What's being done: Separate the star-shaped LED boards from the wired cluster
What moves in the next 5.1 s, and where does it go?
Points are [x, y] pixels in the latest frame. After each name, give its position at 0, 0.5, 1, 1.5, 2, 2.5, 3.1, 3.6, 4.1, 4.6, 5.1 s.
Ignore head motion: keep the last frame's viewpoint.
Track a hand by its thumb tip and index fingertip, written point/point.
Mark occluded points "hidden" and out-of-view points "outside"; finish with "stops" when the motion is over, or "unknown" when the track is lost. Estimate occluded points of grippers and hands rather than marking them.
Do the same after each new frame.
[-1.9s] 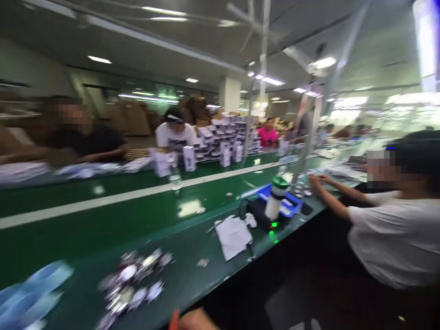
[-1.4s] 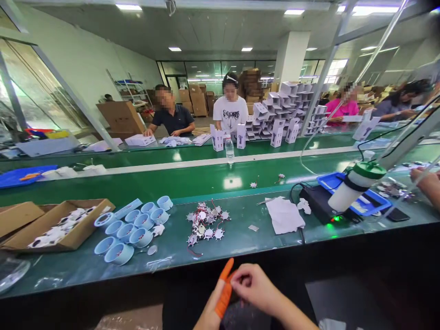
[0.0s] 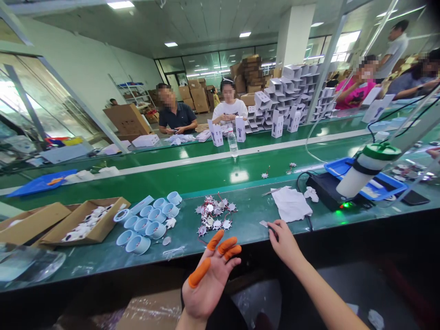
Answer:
small gray scraper blade: [264, 224] [265, 224] [265, 224] [265, 222] [273, 230] [275, 232] stops
white wiping cloth: [291, 204] [291, 204] [291, 204] [291, 204] [291, 204] [291, 204] [291, 204] [291, 204] [291, 204] [291, 202] [275, 201]
star-shaped LED board: hidden hidden hidden hidden [240, 222] [242, 232] [241, 228] [245, 224] [247, 226] stops
left hand: [206, 258]/[220, 233] [206, 241]/[213, 221] [213, 244]/[220, 228] [222, 228]/[237, 220] [241, 226]/[239, 218] [235, 237]/[236, 224] [242, 232]/[243, 222] [243, 235]/[238, 215] [248, 237]/[238, 212] [248, 231]/[243, 213] [249, 230]/[245, 214]
right hand: [270, 230]/[266, 224] [273, 234]/[269, 227] [275, 237]/[271, 229] [271, 233]/[266, 222] [279, 236]/[274, 231] [278, 233]/[277, 232] [279, 233]/[284, 233] [278, 234]/[283, 236] [277, 232]/[283, 237] [288, 220]/[289, 213] [278, 213]/[278, 215]

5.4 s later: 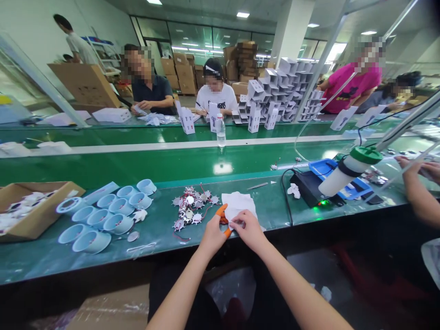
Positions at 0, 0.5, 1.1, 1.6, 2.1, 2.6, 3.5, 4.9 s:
white wiping cloth: [239, 204] [233, 204] [234, 205] [235, 205] [235, 204] [234, 204] [234, 203] [272, 195]
star-shaped LED board: [230, 225] [231, 221] [230, 220] [232, 221] [232, 222] [231, 220] [233, 220] [234, 205]
left hand: [230, 227]/[225, 206] [231, 227]/[227, 208] [231, 227]/[227, 208] [232, 227]/[226, 207] [232, 227]/[226, 206] [233, 227]/[227, 206] [233, 226]/[225, 207] [230, 213]/[223, 190]
right hand: [231, 224]/[232, 222] [230, 221]/[233, 218] [231, 219]/[234, 219] [232, 221]/[234, 218] [234, 219]/[234, 218] [228, 220]/[233, 218] [234, 213]/[234, 215] [281, 220]/[276, 214]

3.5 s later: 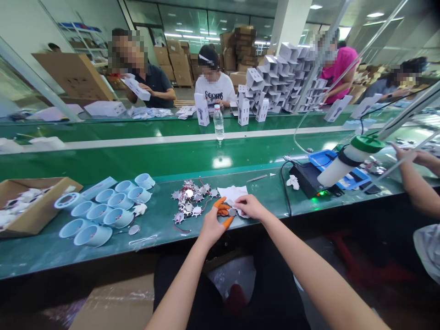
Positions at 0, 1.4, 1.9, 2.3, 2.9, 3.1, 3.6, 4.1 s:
small gray scraper blade: [260, 219] [260, 219] [260, 219] [262, 220] [270, 227] [271, 223] [269, 221] [267, 223]
white wiping cloth: [233, 195] [271, 187] stops
star-shaped LED board: [232, 212] [233, 197] [213, 166] [215, 166] [219, 161] [220, 162] [225, 163] [225, 163]
star-shaped LED board: hidden hidden [213, 194] [217, 195] [219, 193] [219, 193] [220, 205] [224, 210]
left hand: [232, 218]/[225, 199] [230, 205]/[221, 183] [213, 170]/[212, 162] [216, 198]/[220, 190] [218, 166]/[216, 164] [226, 176]/[227, 171] [226, 206]/[225, 202] [221, 215]/[227, 202]
right hand: [234, 205]/[234, 207] [279, 211]/[275, 205] [265, 218]/[266, 228] [265, 221]/[266, 225] [275, 228]/[275, 232] [278, 224]/[274, 227] [271, 223]/[269, 227] [270, 224]/[267, 229]

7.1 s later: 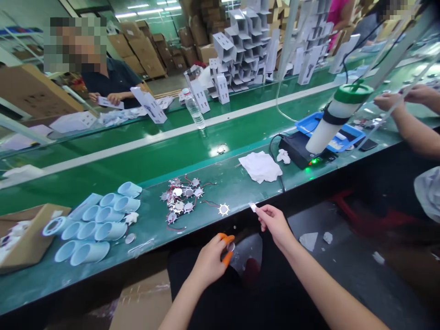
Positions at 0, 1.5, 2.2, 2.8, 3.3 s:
small gray scraper blade: [253, 207] [242, 180] stops
star-shaped LED board: [231, 247] [200, 146] [208, 140] stops
star-shaped LED board: [223, 210] [223, 210] [196, 191] [225, 187] [225, 187]
left hand: [229, 250]/[235, 239] [203, 154]/[198, 146] [198, 181]/[199, 178] [209, 202]/[209, 191] [193, 202]/[190, 195]
right hand: [255, 208]/[258, 215] [243, 183]/[246, 189] stops

